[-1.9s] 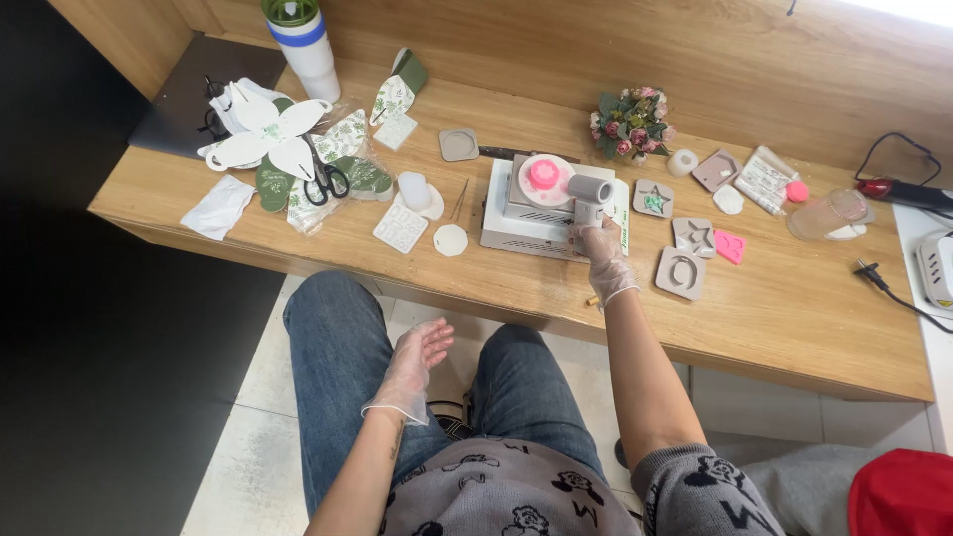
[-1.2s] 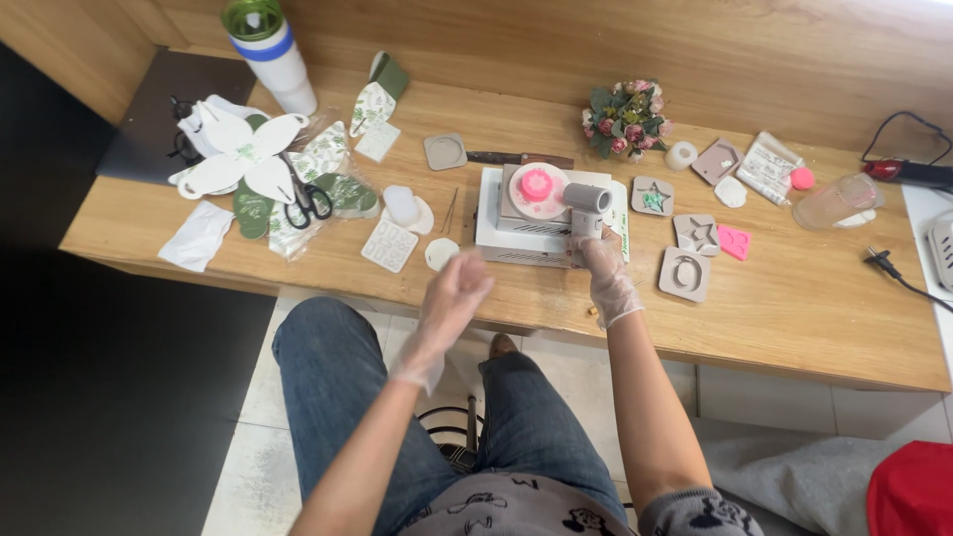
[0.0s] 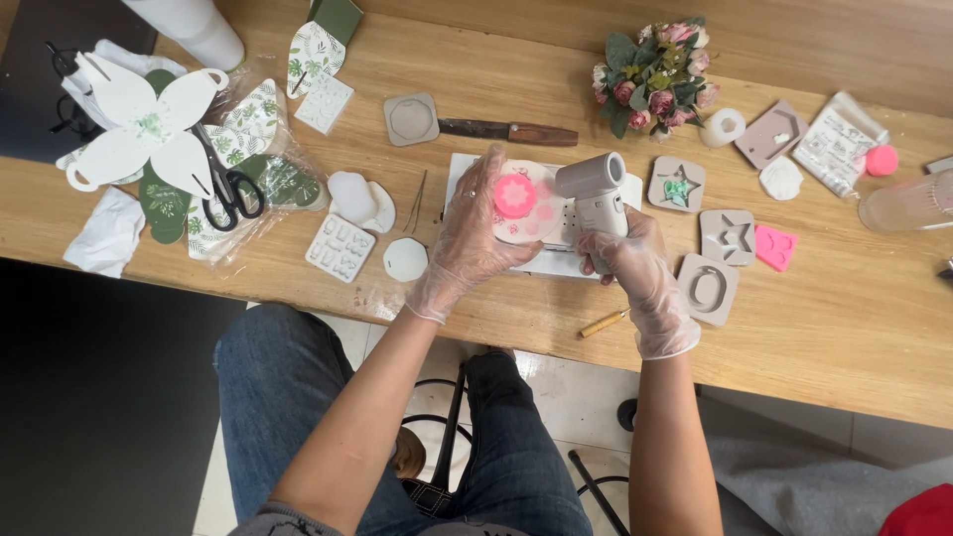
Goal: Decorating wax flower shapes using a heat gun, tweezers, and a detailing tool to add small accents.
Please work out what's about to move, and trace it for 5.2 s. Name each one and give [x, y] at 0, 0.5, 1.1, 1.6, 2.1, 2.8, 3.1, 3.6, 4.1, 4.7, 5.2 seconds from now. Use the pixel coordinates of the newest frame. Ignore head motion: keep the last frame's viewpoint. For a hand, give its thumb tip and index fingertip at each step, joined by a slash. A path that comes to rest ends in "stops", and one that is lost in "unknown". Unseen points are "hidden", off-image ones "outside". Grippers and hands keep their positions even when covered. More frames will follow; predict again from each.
grey handheld heat gun: [596, 194] [594, 194] [579, 233] [583, 231] [582, 231] [579, 230] [575, 228] [584, 227] [595, 234] [586, 234] [602, 223]
white petal-shaped paper cutout: [149, 128] [149, 128] [149, 128] [149, 128] [149, 128] [149, 128] [149, 128] [149, 128] [155, 119] [150, 131] [188, 134]
left hand: [538, 246]/[501, 141] [537, 247]/[501, 144] [540, 244]/[502, 141] [537, 234]/[492, 134] [521, 224]/[490, 121] [526, 221]/[485, 126] [496, 214]/[443, 136] [258, 198]/[253, 189] [116, 114]/[132, 113] [161, 137]/[158, 110] [531, 222]/[522, 158]
right hand: [580, 242]/[586, 234] [581, 244]/[583, 232] [565, 272]/[574, 244] [568, 271]/[572, 260] [565, 272]/[570, 260] [562, 270]/[567, 258] [559, 268]/[564, 255] [565, 258]/[571, 254] [577, 266]/[576, 249] [576, 268]/[570, 257] [580, 261]/[588, 251]

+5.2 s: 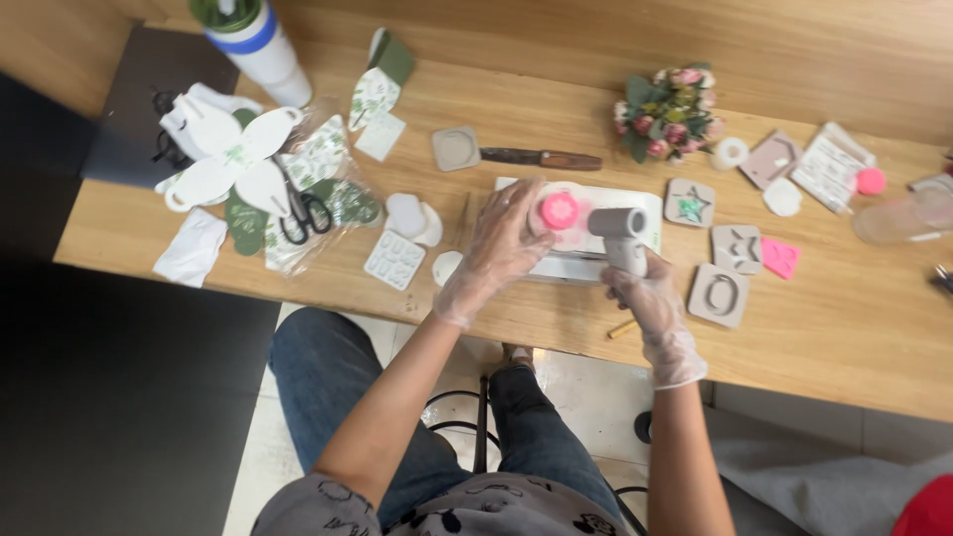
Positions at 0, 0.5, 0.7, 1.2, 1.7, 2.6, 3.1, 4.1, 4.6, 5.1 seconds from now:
grey handheld heat gun: [621, 238] [619, 215] [614, 217] [624, 214] [614, 215] [649, 224] [633, 215] [631, 226] stops
small round pink mold: [558, 210] [559, 214] [559, 214] [559, 214] [555, 216] [552, 214] [543, 214] [517, 234] [513, 235] [545, 217]
round white multi-flower mold: [564, 222] [564, 222] [564, 222] [564, 222] [564, 222] [564, 222] [564, 222] [564, 222] [571, 241] [612, 294]
small pink wax flower: hidden hidden hidden hidden hidden hidden hidden [583, 212] [585, 223] [619, 266]
left hand: [554, 238]/[544, 179] [571, 237]/[562, 189] [571, 239]/[563, 191] [573, 239]/[564, 195] [574, 235]/[559, 193] [562, 239]/[556, 187] [559, 234]/[551, 192] [529, 264]/[532, 201] [525, 257]/[523, 210] [566, 237]/[554, 181]
right hand: [601, 274]/[609, 265] [607, 256]/[616, 234] [604, 260]/[614, 235] [615, 257]/[628, 230] [617, 257]/[630, 232] [633, 227]/[646, 235] [622, 223]/[654, 209] [562, 258]/[552, 265] [570, 268]/[576, 275] [624, 331]/[633, 320]

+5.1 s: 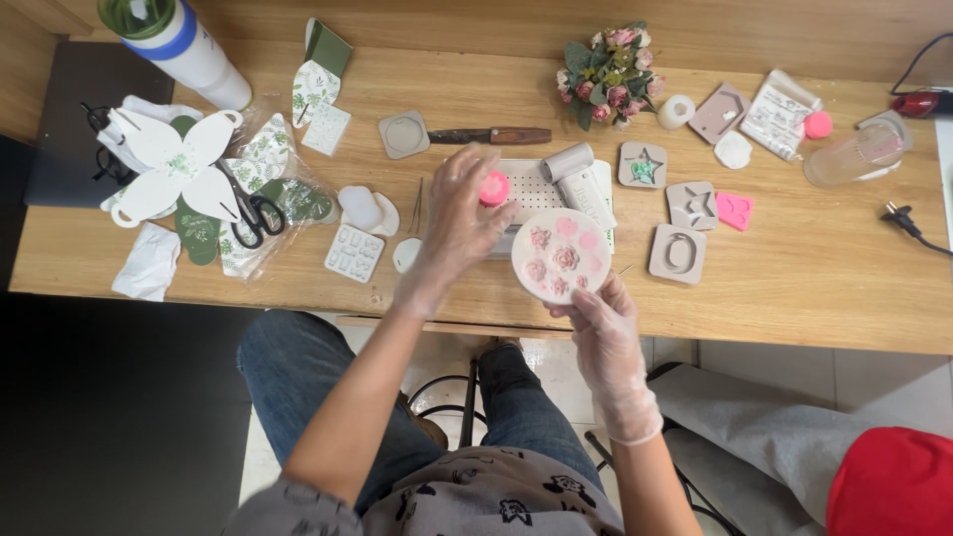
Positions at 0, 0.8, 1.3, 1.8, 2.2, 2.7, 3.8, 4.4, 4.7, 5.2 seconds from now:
round white multi-flower mold: [561, 256] [492, 355] [485, 373] [491, 366] [486, 365] [472, 369] [517, 306] [522, 303] [524, 295] [555, 289]
small pink wax flower: [566, 228] [521, 290] [520, 304] [518, 310] [509, 313] [492, 321] [514, 262] [513, 257] [513, 254] [522, 232]
left hand: [515, 205]/[498, 150] [504, 263]/[508, 306] [494, 277]/[489, 320] [492, 289]/[500, 276] [477, 277]/[483, 298] [457, 279]/[471, 310] [535, 295]/[512, 234] [521, 267]/[516, 235] [498, 252]/[506, 230] [516, 226]/[515, 214]
right hand: [578, 291]/[587, 280] [557, 276]/[542, 279] [557, 287]/[551, 300] [555, 295]/[538, 300] [547, 298]/[527, 290] [516, 286]/[521, 332] [547, 241]/[538, 265] [542, 262]/[538, 275] [546, 252]/[541, 263] [596, 257]/[584, 265]

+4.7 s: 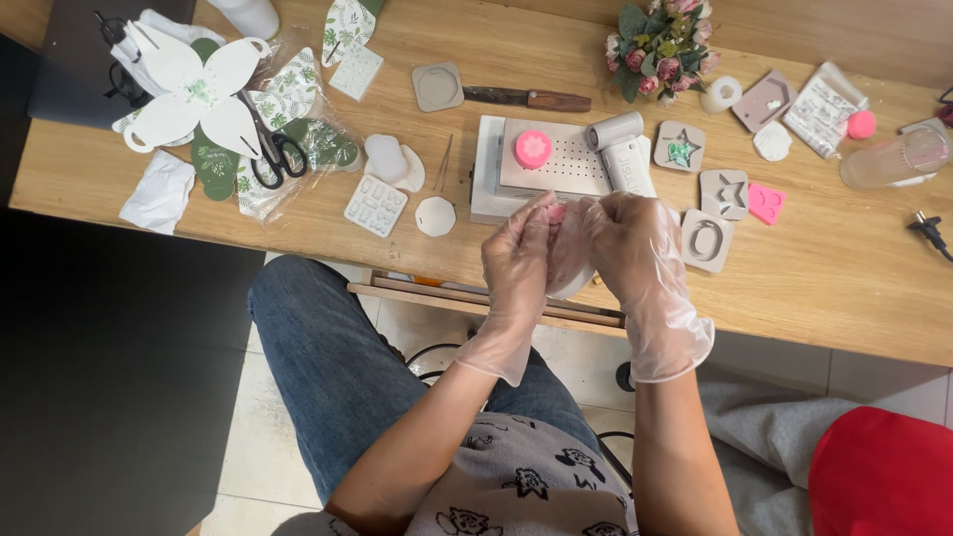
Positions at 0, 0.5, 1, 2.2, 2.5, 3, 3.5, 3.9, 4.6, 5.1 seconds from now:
round white multi-flower mold: [569, 253] [592, 253] [641, 262] [537, 277] stops
small pink wax flower: [555, 213] [561, 194] hidden [550, 185] [537, 194] [442, 189] [325, 194] [333, 173] [429, 162] [565, 171]
curved metal tweezers: [444, 164] [444, 164] [444, 164] [444, 164] [444, 164] [444, 164] [444, 164] hidden hidden [638, 220]
left hand: [540, 209]/[550, 187] [556, 187]/[555, 175] [570, 180]/[568, 168] [542, 181]/[534, 161] [528, 192]/[523, 177] [431, 186]/[428, 174] [311, 196]/[303, 184] [302, 173]/[317, 155] [425, 169]/[411, 141] [558, 172]/[549, 154]
right hand: [591, 213]/[581, 226] [635, 226]/[618, 235] [676, 240]/[661, 260] [586, 257]/[589, 251] [712, 265]/[713, 267] [620, 266]/[622, 294] [471, 246]/[478, 256] [433, 174]/[444, 176] [483, 197]/[494, 185] [619, 211]/[635, 212]

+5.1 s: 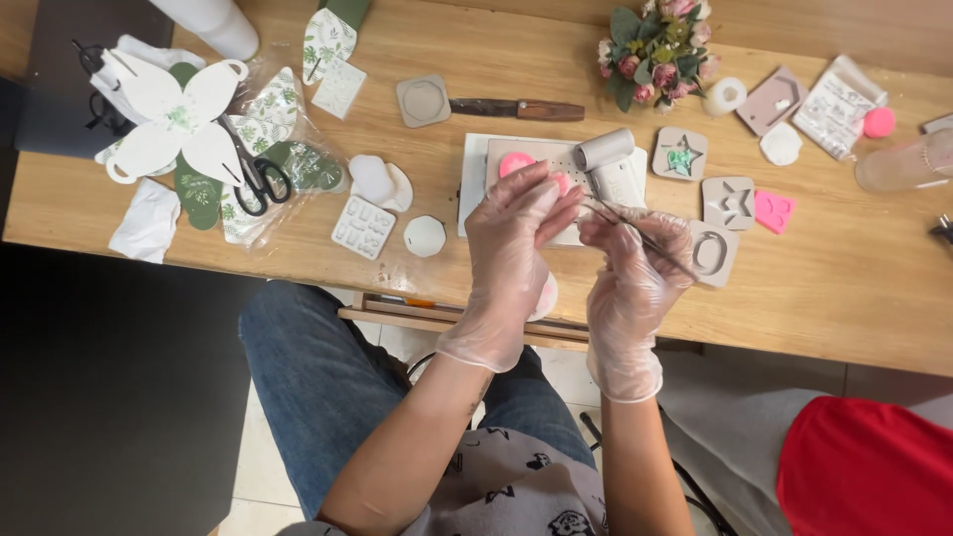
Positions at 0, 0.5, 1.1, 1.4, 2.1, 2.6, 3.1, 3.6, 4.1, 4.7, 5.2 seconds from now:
small pink wax flower: [561, 183] [576, 178] [578, 179] [580, 178] [579, 177] [589, 188] [588, 185] [591, 188] [592, 188] [574, 178] [519, 194]
curved metal tweezers: [640, 234] [648, 235] [652, 232] [654, 229] [642, 242] [675, 203] [669, 208] [672, 208] [671, 205] [642, 239] [699, 253]
left hand: [553, 185]/[544, 166] [574, 180]/[564, 165] [575, 182]/[565, 165] [576, 181]/[567, 165] [573, 180]/[567, 163] [589, 195]/[579, 173] [593, 197]/[580, 168] [595, 199]/[583, 170] [593, 200]/[583, 170] [561, 185]/[559, 168] [512, 195]/[504, 177]
right hand: [618, 228]/[636, 228] [626, 216]/[640, 220] [633, 209]/[640, 217] [634, 211]/[642, 217] [607, 226]/[618, 232] [663, 204]/[671, 199] [660, 212]/[660, 204] [666, 205]/[668, 203] [667, 203]/[671, 202] [614, 214]/[620, 227] [682, 226]/[680, 234]

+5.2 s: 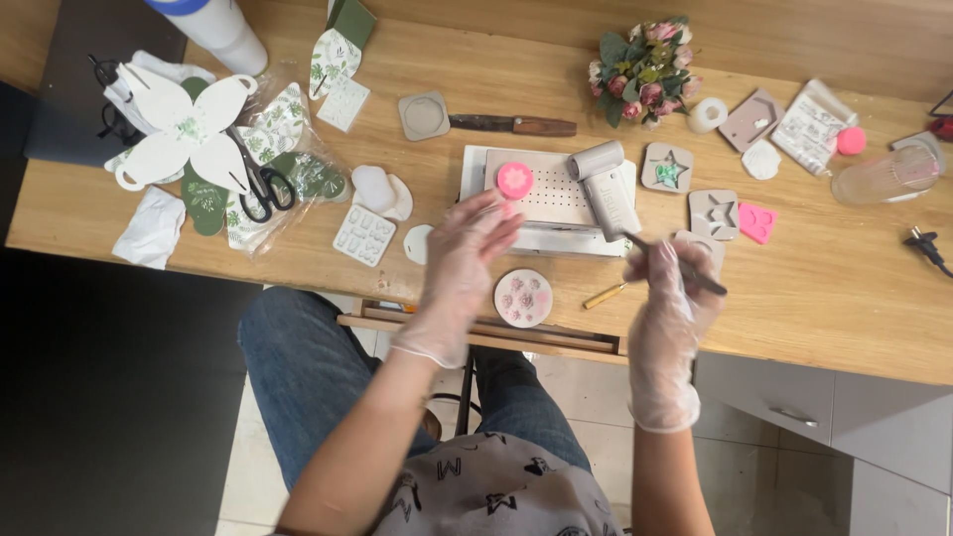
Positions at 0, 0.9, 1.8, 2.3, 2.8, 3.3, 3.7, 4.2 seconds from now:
small pink wax flower: [508, 210] [536, 164] [506, 258] [506, 258] [503, 266] [475, 276] [447, 285] [474, 244]
curved metal tweezers: [675, 264] [691, 299] [725, 418] [576, 350] [585, 356] [589, 358] [591, 369] [605, 411]
left hand: [500, 208]/[493, 192] [553, 162]/[556, 136] [449, 183]/[418, 180] [472, 297]/[479, 312] [518, 265]/[501, 271] [498, 266]/[491, 273] [448, 280]/[452, 284] [474, 244]/[474, 241]
right hand: [659, 239]/[657, 246] [673, 283]/[676, 288] [719, 414]/[716, 424] [582, 334]/[568, 332] [591, 319]/[577, 355] [592, 324]/[581, 357] [602, 334]/[583, 367] [625, 381]/[597, 407]

